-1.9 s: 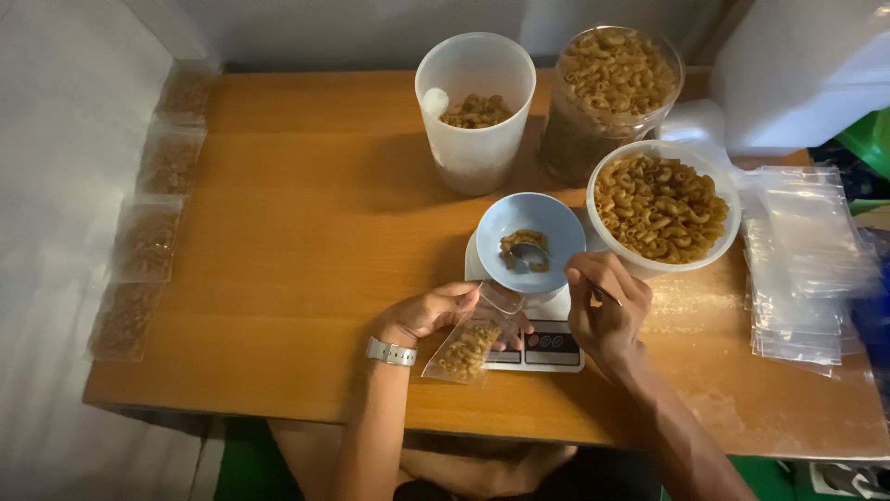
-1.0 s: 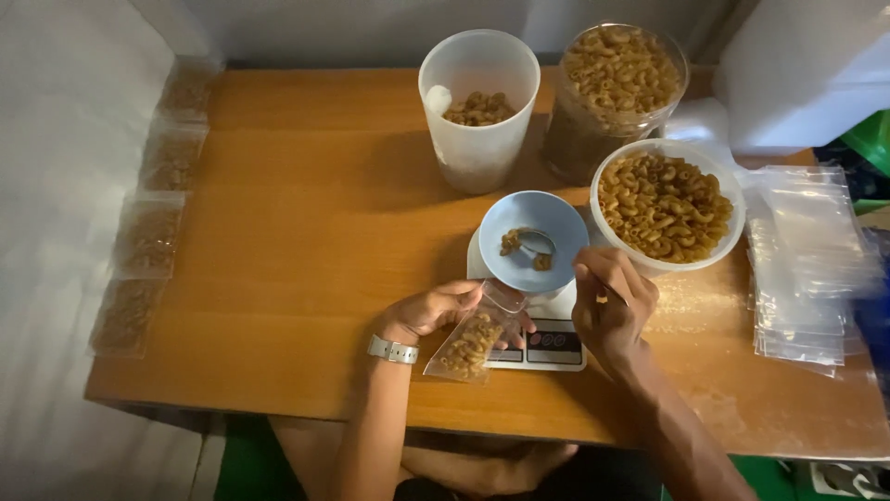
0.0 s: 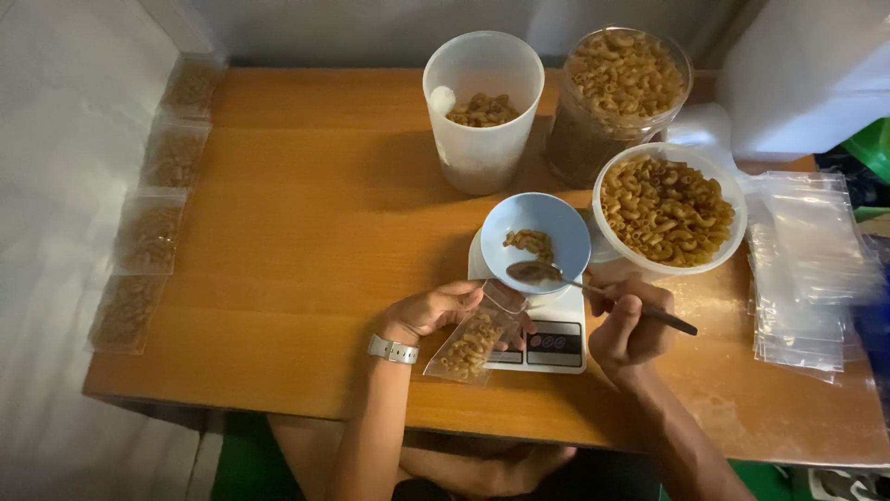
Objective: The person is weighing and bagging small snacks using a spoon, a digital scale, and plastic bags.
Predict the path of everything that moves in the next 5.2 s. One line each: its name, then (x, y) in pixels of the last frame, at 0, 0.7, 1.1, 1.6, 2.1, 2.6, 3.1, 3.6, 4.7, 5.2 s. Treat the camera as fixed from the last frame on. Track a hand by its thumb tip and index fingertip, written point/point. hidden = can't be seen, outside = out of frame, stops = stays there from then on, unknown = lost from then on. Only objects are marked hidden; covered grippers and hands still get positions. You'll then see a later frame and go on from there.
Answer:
metal spoon: (598, 292) (582, 273) (575, 275) (595, 280) (584, 298) (586, 263) (582, 269) (571, 281) (576, 300) (579, 277)
left hand: (488, 291)/(527, 306) (491, 290)/(532, 311) (486, 287)/(528, 308) (494, 287)/(529, 305) (484, 288)/(524, 306) (490, 291)/(531, 308) (488, 290)/(528, 308) (482, 296)/(511, 294) (481, 294)/(507, 295) (493, 293)/(532, 309)
right hand: (634, 299)/(607, 292) (596, 268)/(582, 277) (588, 266)/(576, 275) (622, 283)/(595, 284) (603, 301)/(574, 302) (596, 257)/(590, 265) (595, 260)/(585, 269) (578, 274)/(571, 284) (586, 310)/(569, 302) (590, 269)/(579, 277)

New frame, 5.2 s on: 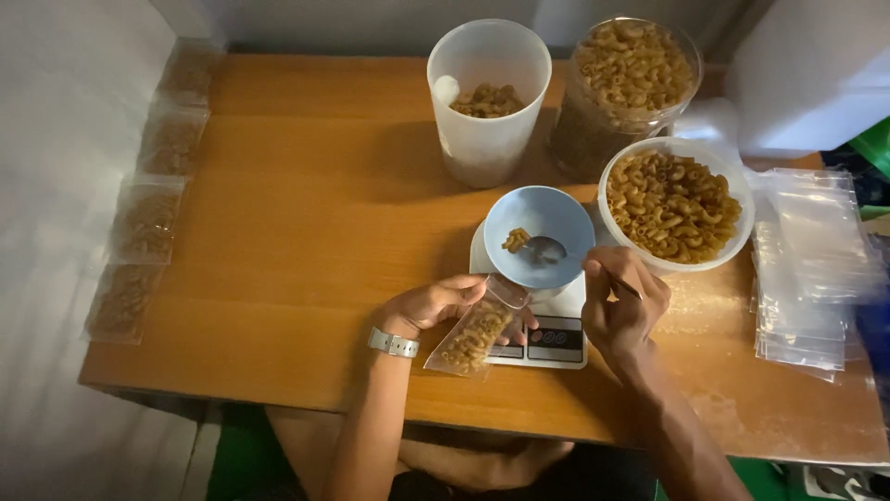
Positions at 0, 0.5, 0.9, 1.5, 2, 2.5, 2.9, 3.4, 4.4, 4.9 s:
metal spoon: (583, 269) (589, 288) (589, 265) (593, 286) (586, 283) (586, 268) (592, 267) (581, 257) (590, 267) (593, 291)
left hand: (495, 284)/(533, 301) (486, 286)/(515, 284) (490, 282)/(530, 301) (487, 288)/(515, 284) (489, 281)/(528, 299) (488, 289)/(516, 288) (492, 282)/(531, 300) (491, 283)/(531, 301) (489, 284)/(528, 302) (493, 286)/(523, 280)
right hand: (594, 261)/(582, 269) (622, 298)/(598, 290) (597, 260)/(591, 268) (603, 296)/(588, 285) (600, 273)/(590, 287) (587, 268)/(577, 275) (608, 265)/(594, 271) (593, 248)/(582, 261) (602, 259)/(591, 268) (615, 309)/(594, 299)

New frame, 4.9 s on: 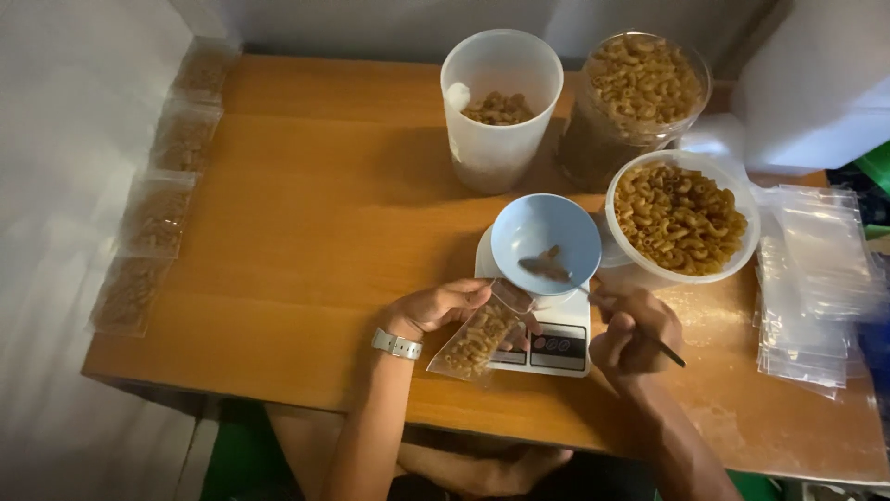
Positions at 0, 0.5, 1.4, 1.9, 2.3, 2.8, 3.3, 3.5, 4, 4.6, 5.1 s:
metal spoon: (601, 302) (594, 281) (590, 277) (606, 293) (588, 286) (622, 311) (713, 235) (689, 238) stops
small clear zip bag of snacks: (480, 334) (481, 338) (481, 335) (478, 336) (482, 337) (480, 334) (452, 314) (461, 330) (473, 405) (475, 410) (477, 398)
left hand: (500, 294)/(529, 289) (502, 292)/(539, 312) (500, 295)/(533, 306) (504, 290)/(540, 304) (499, 295)/(538, 310) (494, 290)/(536, 308) (429, 297)/(490, 297) (433, 307)/(504, 297) (439, 357)/(497, 353) (467, 374)/(475, 369) (448, 357)/(464, 366)
right hand: (623, 321)/(601, 310) (611, 279)/(603, 287) (601, 276)/(591, 279) (636, 309)/(613, 303) (602, 279)/(595, 291) (634, 336)/(626, 313) (760, 245)/(756, 239) (782, 284)/(835, 269) (518, 373)/(508, 360) (505, 371)/(507, 395) (507, 370)/(519, 398)

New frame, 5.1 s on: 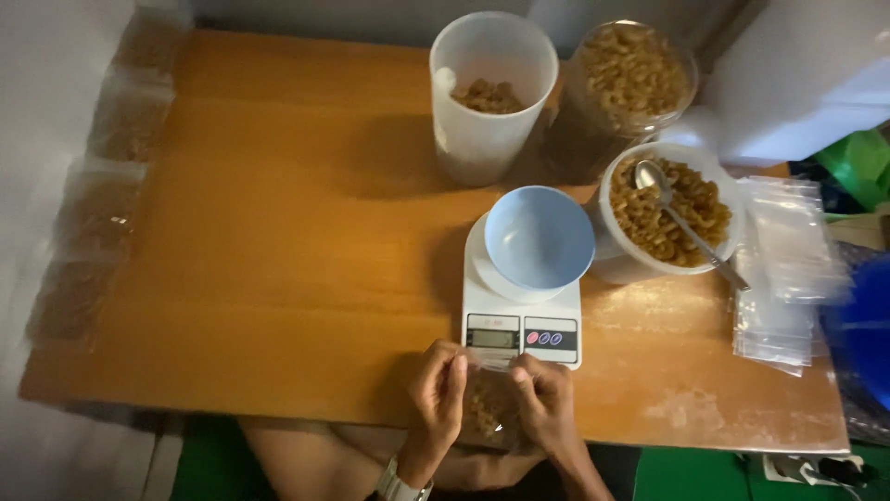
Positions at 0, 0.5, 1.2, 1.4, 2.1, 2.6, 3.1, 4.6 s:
small clear zip bag of snacks: (488, 399) (491, 399) (491, 404) (490, 403) (486, 399) (493, 406) (494, 413) (496, 418)
left hand: (459, 359)/(474, 367) (461, 363)/(473, 368) (469, 364)/(478, 369) (466, 364)/(475, 369) (464, 362)/(472, 367) (481, 365)/(484, 369) (489, 368)/(489, 371) (495, 375)/(491, 382)
right hand: (516, 368)/(526, 395) (514, 370)/(518, 389) (529, 368)/(527, 377) (528, 373)/(527, 378) (525, 367)/(521, 374) (522, 374)/(520, 378) (503, 378)/(506, 376) (497, 384)/(503, 387)

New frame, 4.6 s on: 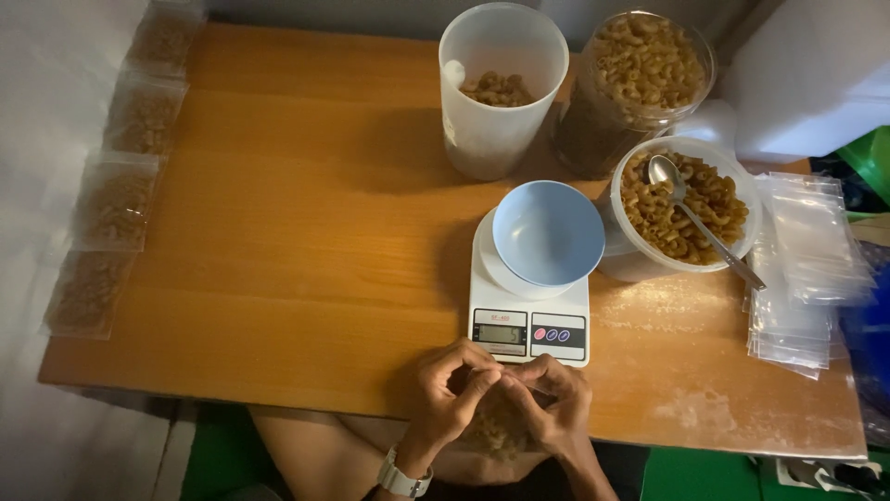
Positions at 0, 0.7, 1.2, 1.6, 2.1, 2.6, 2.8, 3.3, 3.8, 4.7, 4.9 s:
small clear zip bag of snacks: (499, 413) (495, 414) (495, 414) (503, 427) (478, 398) (631, 487) (564, 432) (542, 375) (527, 379) (66, 373) (79, 350)
left hand: (499, 370)/(495, 377) (487, 366)/(484, 379) (471, 362)/(483, 377) (504, 382)/(499, 388) (431, 352)/(452, 359) (368, 369)/(414, 335) (387, 365)/(425, 349) (469, 400)/(484, 375) (482, 416)/(489, 387) (64, 382)/(67, 372) (169, 356)/(144, 332)
right hand: (502, 379)/(507, 383) (504, 382)/(531, 408) (538, 378)/(504, 381) (506, 385)/(500, 382) (503, 406)/(488, 363) outside (573, 459)/(572, 432) (524, 406)/(521, 388) (533, 380)/(515, 376) (461, 433)/(451, 418) (457, 440)/(447, 428)

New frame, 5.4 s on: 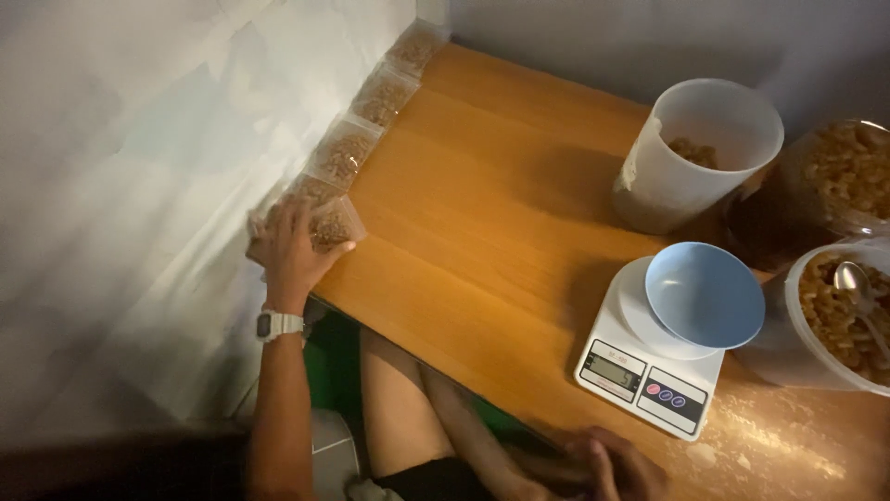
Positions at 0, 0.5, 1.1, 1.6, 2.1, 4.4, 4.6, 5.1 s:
metal spoon: (879, 335) (879, 335) (879, 335) (879, 335) (879, 335) (879, 335) (879, 335) outside
small clear zip bag of snacks: (317, 225) (287, 207) (297, 207) stops
left hand: (353, 246)/(309, 198) (323, 199)/(299, 173) (433, 251)/(453, 246) (545, 269)/(541, 284) (548, 269)/(519, 280) (547, 268)/(547, 285) (545, 265)/(547, 276) (585, 240)/(587, 254)
right hand: (591, 442)/(578, 436) (594, 435)/(583, 426) (662, 438)/(647, 437) (734, 440)/(722, 429) (479, 462)/(468, 441) outside outside outside

